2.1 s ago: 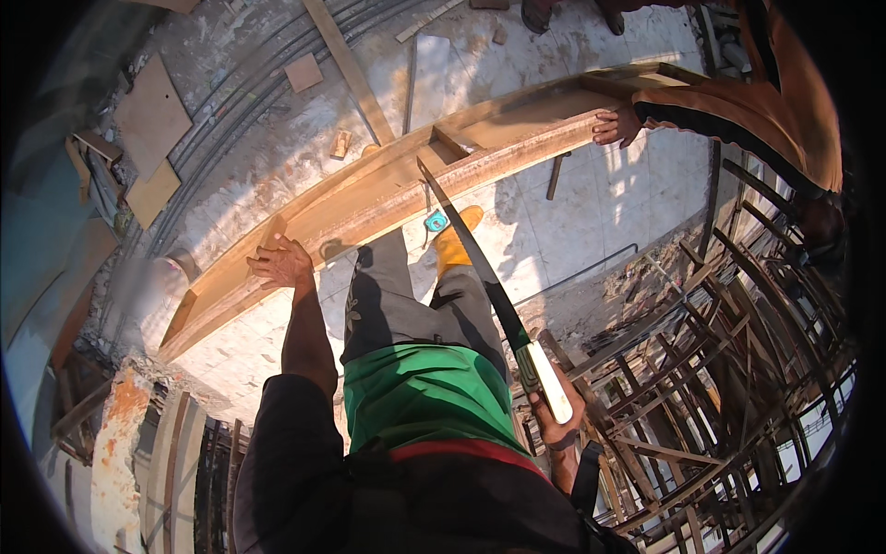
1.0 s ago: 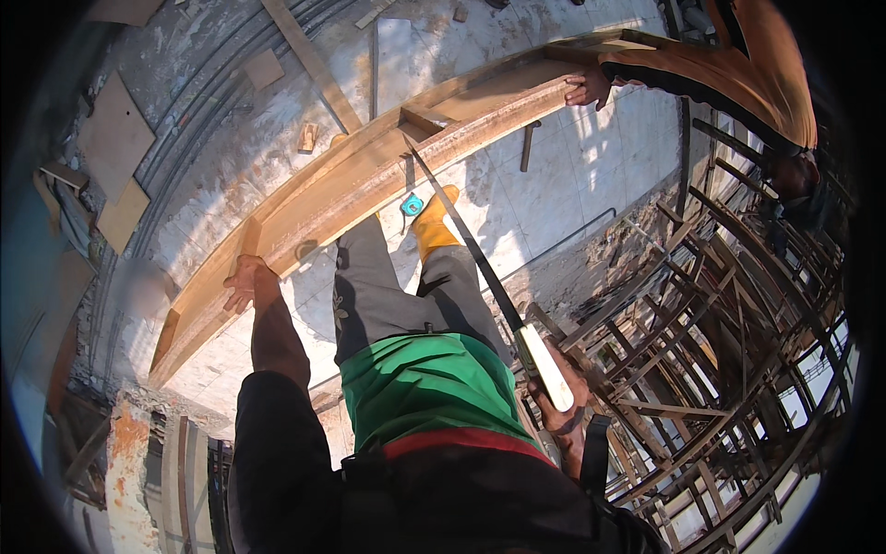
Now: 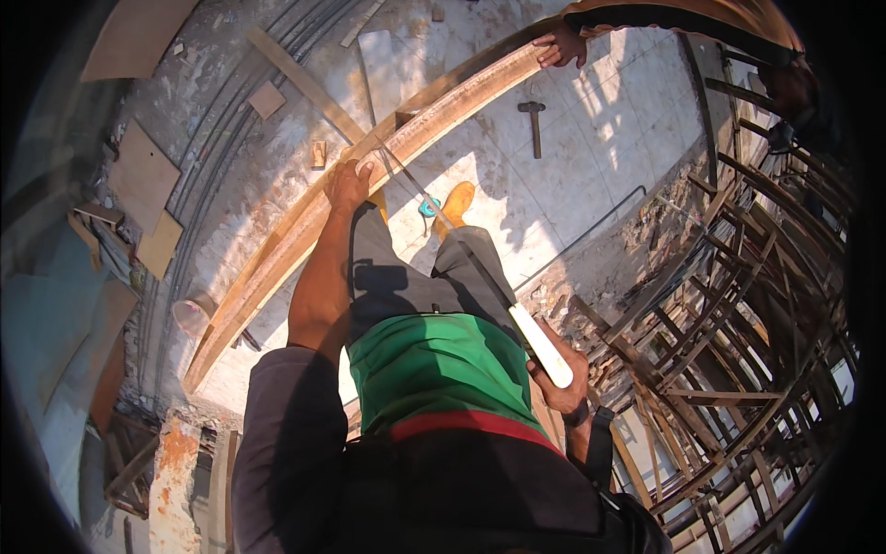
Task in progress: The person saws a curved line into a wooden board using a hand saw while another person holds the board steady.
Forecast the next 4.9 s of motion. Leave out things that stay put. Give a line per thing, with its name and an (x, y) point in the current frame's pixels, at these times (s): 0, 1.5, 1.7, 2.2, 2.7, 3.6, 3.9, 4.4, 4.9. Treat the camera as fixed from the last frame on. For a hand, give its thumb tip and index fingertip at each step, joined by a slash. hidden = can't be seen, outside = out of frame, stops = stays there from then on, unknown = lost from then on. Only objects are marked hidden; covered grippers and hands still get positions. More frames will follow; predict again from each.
hand saw with white, red and blue handle: (489, 277) (487, 278) (484, 266) (450, 228) (438, 225) (413, 228) (382, 164) (378, 159) (389, 175)
left hand: (373, 164)/(358, 160) (381, 171)/(365, 166) (381, 170)/(365, 166) (385, 175)/(367, 173) (389, 183)/(371, 175) (396, 189)/(375, 182) (396, 198)/(375, 183) stops
right hand: (532, 364)/(540, 322) (545, 370)/(542, 327) (542, 358)/(538, 310) (508, 311)/(505, 258) (490, 316)/(487, 253) (473, 349)/(461, 266) (430, 236)/(423, 182) (423, 222)/(413, 173) (440, 254)/(429, 198)

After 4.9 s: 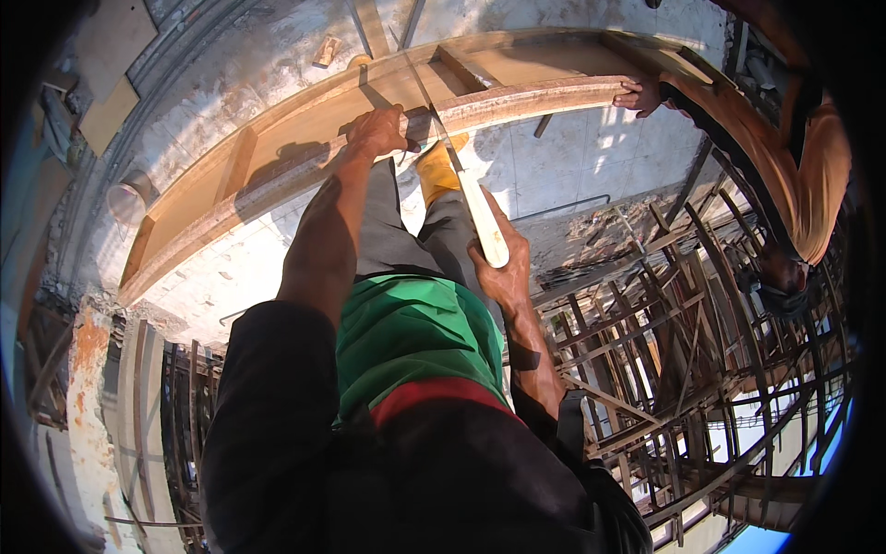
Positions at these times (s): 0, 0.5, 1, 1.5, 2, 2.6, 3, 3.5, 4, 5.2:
hand saw with white, red and blue handle: (454, 157) (457, 174) (464, 163) (455, 160) (455, 162) (464, 202) (434, 124) (418, 103) (427, 108) (431, 126)
left hand: (417, 155)/(401, 119) (417, 160)/(402, 123) (412, 156)/(394, 121) (408, 158)/(390, 117) (406, 159)/(387, 131) (403, 158)/(385, 128) (407, 162)/(387, 133) (403, 156)/(378, 127) (410, 152)/(382, 126) (400, 157)/(374, 130)
right hand: (480, 261)/(488, 202) (486, 283)/(493, 223) (490, 258)/(497, 202) (476, 266)/(484, 207) (477, 265)/(490, 205) (487, 301)/(497, 238) (457, 195)/(463, 149) (434, 181)/(448, 136) (428, 127)/(440, 110) (447, 195)/(460, 153)

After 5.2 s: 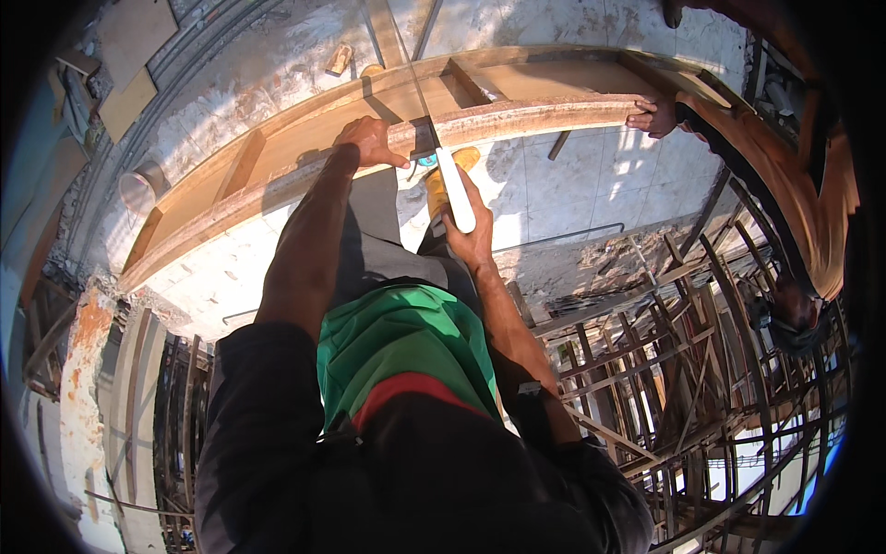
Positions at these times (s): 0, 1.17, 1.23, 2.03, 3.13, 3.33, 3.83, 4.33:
hand saw with white, red and blue handle: (435, 136) (402, 93) (403, 90) (428, 70) (441, 76) (424, 130) (444, 56) (398, 14)
long framed plywood board: (401, 108) (399, 84) (401, 80) (407, 77) (388, 117) (384, 122) (364, 134) (372, 136)
left hand: (403, 167)/(381, 137) (345, 63)/(331, 70) (350, 68)/(336, 77) (366, 44)/(346, 35) (390, 84)/(373, 80) (389, 88)/(371, 81) (401, 96)/(384, 94) (388, 102)/(373, 100)
right hand: (446, 209)/(462, 165) (422, 157)/(426, 145) (423, 155)/(426, 143) (420, 115)/(428, 112) (447, 44)/(437, 41) (466, 136)/(455, 114) (461, 13)/(451, 13) outside

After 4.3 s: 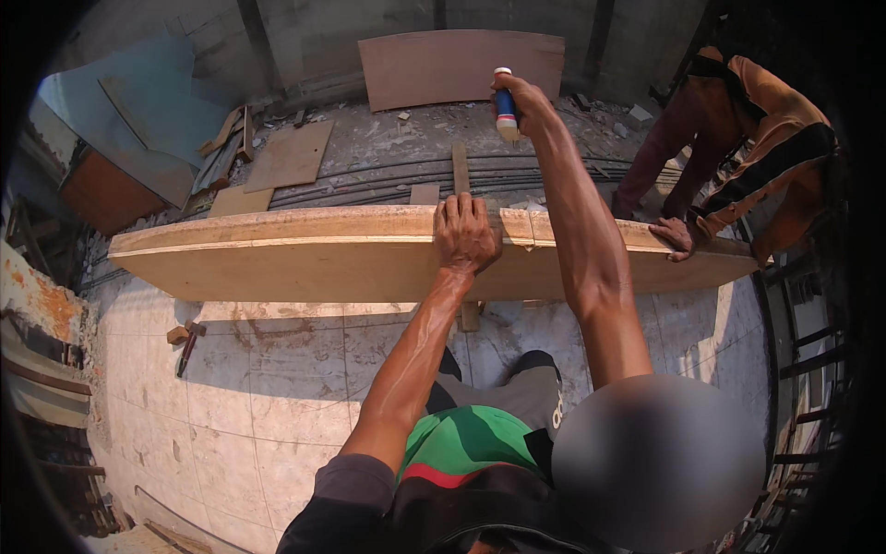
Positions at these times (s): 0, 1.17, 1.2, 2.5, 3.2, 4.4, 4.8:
hand saw with white, red and blue handle: (509, 138) (540, 372) (539, 372) (525, 408) (598, 400) (546, 322) (545, 329)
long framed plywood board: (457, 266) (506, 252) (505, 253) (508, 250) (503, 254) (502, 248) (494, 253)
left hand: (487, 219)/(476, 205) (502, 186)/(465, 161) (502, 186)/(464, 161) (505, 181)/(465, 157) (510, 187)/(470, 159) (502, 186)/(460, 159) (514, 186)/(473, 164)
right hand: (492, 79)/(497, 87) (527, 454)/(552, 436) (527, 455)/(552, 437) (518, 480)/(543, 450) (621, 478)/(640, 443) (531, 397)/(560, 353) (556, 395)/(570, 355)

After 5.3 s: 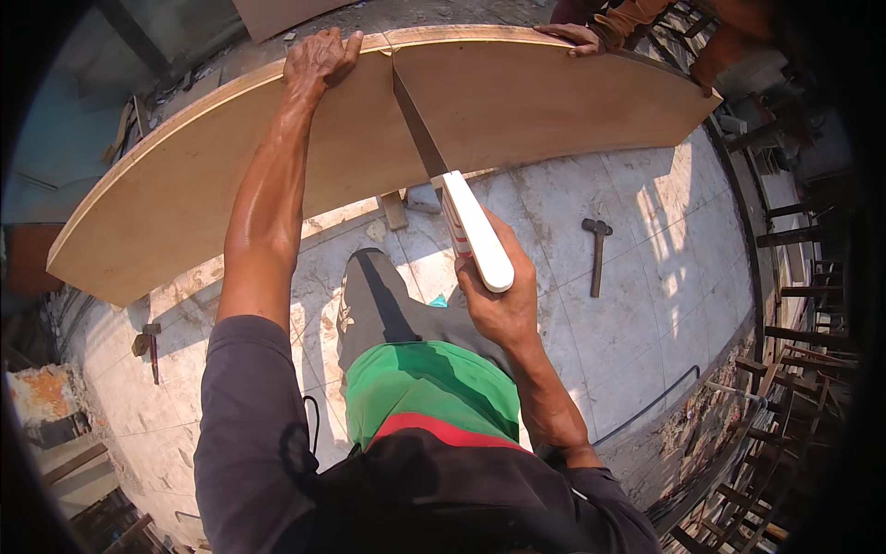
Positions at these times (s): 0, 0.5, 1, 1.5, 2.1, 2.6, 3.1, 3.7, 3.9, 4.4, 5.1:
hand saw with white, red and blue handle: (440, 173) (455, 179) (439, 167) (415, 176) (446, 175) (469, 167) (473, 101) outside outside outside (670, 283)
long framed plywood board: (385, 122) (400, 119) (382, 128) (370, 132) (377, 129) (393, 137) (385, 149) (350, 153) (345, 161) (343, 159) (384, 121)
left hand: (358, 31)/(332, 43) (377, 25)/(358, 33) (353, 47)/(340, 51) (336, 53)/(325, 55) (345, 45)/(333, 44) (347, 60)/(333, 58) (353, 82)/(341, 77) (346, 101)/(336, 95) (352, 115)/(341, 108) (350, 98)/(336, 103) (344, 46)/(331, 56)
right hand: (466, 261)/(482, 204) (503, 257)/(508, 208) (466, 250)/(471, 205) (432, 266)/(441, 205) (466, 259)/(479, 218) (464, 184)/(476, 176) outside/(456, 22) outside outside outside (709, 455)/(724, 426)

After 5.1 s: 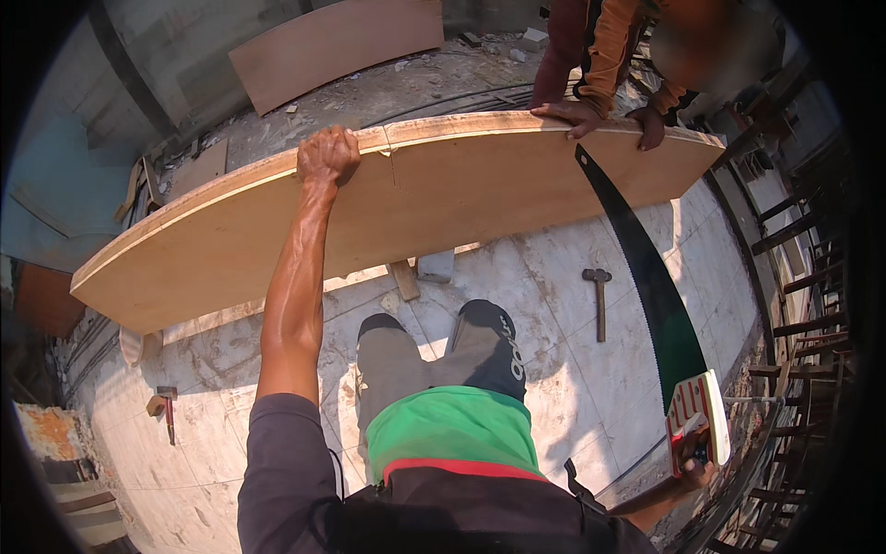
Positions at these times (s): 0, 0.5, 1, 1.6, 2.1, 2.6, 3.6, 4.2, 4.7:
hand saw with white, red and blue handle: (664, 319) (660, 326) (657, 351) (625, 309) (604, 298) (585, 289) (570, 254) (561, 238) (545, 300)
long framed plywood board: (390, 201) (357, 209) (348, 211) (365, 230) (380, 186) (380, 176) (390, 200) (372, 204) (379, 195)
left hand: (348, 131)/(337, 139) (363, 120)/(354, 131) (361, 130)/(349, 138) (383, 186)/(358, 192) (346, 108)/(330, 133) (350, 104)/(329, 123) (361, 143)/(348, 148) (279, 269)/(256, 298) (289, 240)/(297, 258)
right hand: (723, 464)/(734, 435) (690, 380)/(693, 371) (671, 361)/(670, 357) (642, 328)/(644, 322) (598, 323)/(604, 316) (574, 313)/(578, 321) (564, 269)/(568, 277) (554, 266)/(558, 271) (546, 350)/(553, 349)

